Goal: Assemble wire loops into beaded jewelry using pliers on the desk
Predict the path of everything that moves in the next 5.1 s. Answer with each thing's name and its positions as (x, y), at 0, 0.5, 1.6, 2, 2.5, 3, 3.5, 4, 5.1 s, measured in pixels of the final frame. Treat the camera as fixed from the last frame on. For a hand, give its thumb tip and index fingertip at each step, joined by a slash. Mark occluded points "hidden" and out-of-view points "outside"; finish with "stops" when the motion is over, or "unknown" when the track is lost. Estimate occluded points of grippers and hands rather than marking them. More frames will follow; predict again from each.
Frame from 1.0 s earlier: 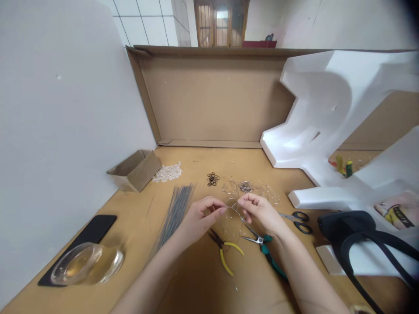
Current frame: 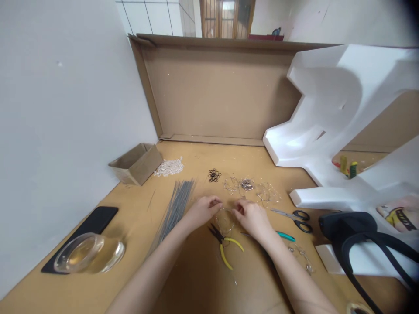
thin curved silver wire piece: hidden hidden (223, 205) (222, 205) (213, 202) (214, 203) (218, 206) (219, 206) (239, 217)
left hand: (222, 205)/(223, 206) (219, 210)/(223, 206) (214, 202)/(217, 205) (209, 199)/(214, 200) (207, 198)/(212, 197) (209, 202)/(213, 199) (214, 205)/(219, 202) (216, 207)/(220, 203) (232, 223)/(232, 230)
right hand: (234, 212)/(234, 212) (224, 228)/(222, 226) (236, 211)/(234, 211) (239, 216)/(238, 221) (225, 255)/(221, 258) (221, 258)/(221, 259) (228, 252)/(227, 258) (218, 257)/(217, 257) (246, 215)/(242, 212)

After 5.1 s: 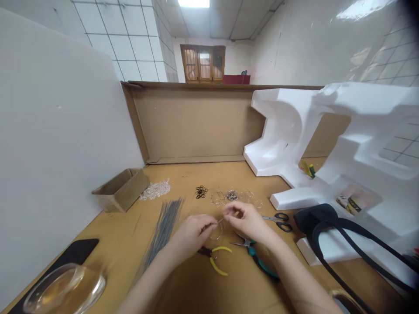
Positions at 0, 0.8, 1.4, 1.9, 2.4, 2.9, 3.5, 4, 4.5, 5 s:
thin curved silver wire piece: (221, 221) (227, 219) (230, 219) (227, 219) (224, 217) (225, 214) (228, 220) (226, 220) (224, 221) (215, 219)
left hand: (214, 226)/(216, 234) (227, 219)/(223, 222) (231, 217)/(226, 221) (226, 222)/(225, 222) (221, 220)/(222, 221) (224, 216)/(223, 218) (229, 223)/(228, 221) (226, 217)/(223, 219) (222, 217)/(220, 218) (217, 216)/(214, 216)
right hand: (226, 218)/(224, 216) (228, 219)/(228, 224) (231, 225)/(233, 223) (229, 224)/(233, 224) (226, 220)/(229, 220) (230, 219)/(231, 217) (229, 221)/(227, 224) (226, 223)/(230, 226) (228, 222)/(230, 220) (269, 283)/(252, 235)

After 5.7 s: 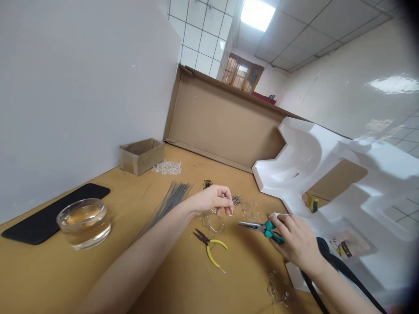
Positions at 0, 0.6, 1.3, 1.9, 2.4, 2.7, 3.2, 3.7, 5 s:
green-handled needle-nose pliers: (269, 229) (271, 221) (269, 221) (273, 219) (280, 220) (276, 220) (277, 219) (277, 220) (264, 226)
thin curved silver wire piece: (232, 210) (236, 217) (235, 217) (242, 212) (239, 209) (236, 209) (235, 212) (235, 213) (233, 221)
left hand: (236, 205)/(230, 204) (240, 211)/(233, 209) (239, 210)/(233, 209) (240, 209)/(239, 211) (240, 209)/(238, 211) (239, 206)/(236, 207) (238, 206)/(232, 205) (238, 207)/(232, 206) (241, 216)/(235, 212)
right hand: (271, 231)/(269, 220) (279, 218)/(273, 210) (283, 217)/(271, 212) (281, 227)/(274, 217) (289, 228)/(284, 221) (286, 229)/(278, 221) (283, 226)/(277, 211) (281, 221)/(278, 206) (278, 225)/(264, 215)

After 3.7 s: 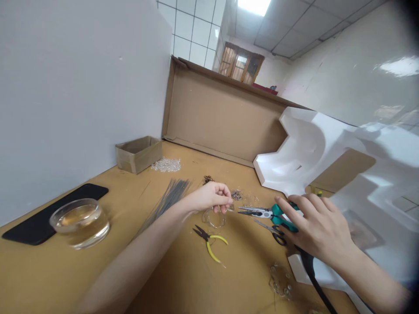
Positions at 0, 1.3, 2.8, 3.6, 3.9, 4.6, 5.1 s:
green-handled needle-nose pliers: (276, 215) (263, 222) (267, 223) (266, 224) (269, 226) (262, 237) (257, 251)
thin curved silver wire piece: (232, 208) (231, 217) (234, 217) (234, 217) (235, 214) (241, 196) (246, 204)
left hand: (236, 202)/(230, 201) (239, 212)/(233, 208) (242, 213)/(233, 210) (244, 214)/(234, 210) (242, 208)/(234, 207) (241, 190)/(236, 193) (245, 196)/(239, 202)
right hand: (281, 215)/(278, 200) (279, 220)/(263, 210) (283, 221)/(268, 211) (280, 221)/(266, 212) (276, 227)/(269, 216) (262, 253)/(253, 243) (261, 266)/(248, 262)

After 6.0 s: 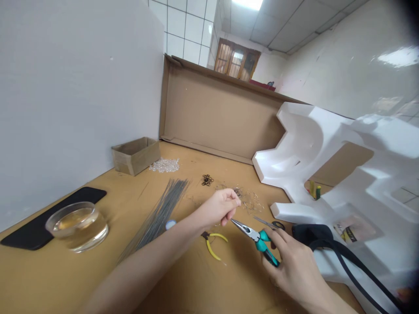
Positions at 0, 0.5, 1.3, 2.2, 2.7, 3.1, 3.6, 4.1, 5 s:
green-handled needle-nose pliers: (261, 241) (269, 242) (266, 237) (279, 249) (273, 237) (270, 237) (269, 239) (249, 251) (249, 249)
thin curved silver wire piece: (242, 206) (241, 215) (243, 216) (258, 233) (242, 209) (245, 214) (250, 218) (234, 204) (240, 201)
left hand: (243, 201)/(237, 205) (245, 210)/(238, 212) (247, 212)/(241, 212) (256, 227)/(249, 230) (245, 203)/(239, 206) (248, 210)/(242, 213) (250, 212)/(243, 215) (237, 198)/(232, 201) (238, 196)/(236, 200)
right hand: (270, 250)/(262, 235) (278, 243)/(270, 227) (271, 240)/(267, 224) (300, 266)/(296, 266) (287, 254)/(278, 248) (286, 255)/(280, 250) (285, 255)/(279, 251) (252, 260)/(252, 249) (246, 211)/(244, 210)

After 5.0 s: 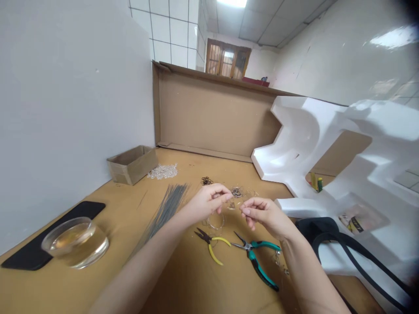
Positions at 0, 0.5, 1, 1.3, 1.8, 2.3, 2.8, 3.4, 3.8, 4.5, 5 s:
beaded silver wire loop: (215, 221) (215, 221) (215, 221) (215, 221) (216, 219) (218, 220) (234, 221) (233, 221) (233, 222) (236, 224) (236, 224)
left hand: (233, 198)/(232, 202) (234, 200)/(233, 207) (239, 201)/(234, 207) (221, 195)/(217, 203) (211, 214)/(205, 211) (217, 208)/(215, 209) (232, 203)/(230, 208) (230, 201)/(229, 207) (232, 202)/(231, 208) (234, 212)/(232, 214) (233, 211)/(231, 213)
right hand: (243, 211)/(242, 211) (244, 202)/(240, 203) (246, 200)/(241, 203) (247, 199)/(244, 202) (247, 199)/(243, 201) (245, 199)/(242, 201) (247, 200)/(244, 204) (243, 209)/(238, 212) (244, 208)/(241, 215) (247, 210)/(244, 214) (248, 211)/(245, 219)

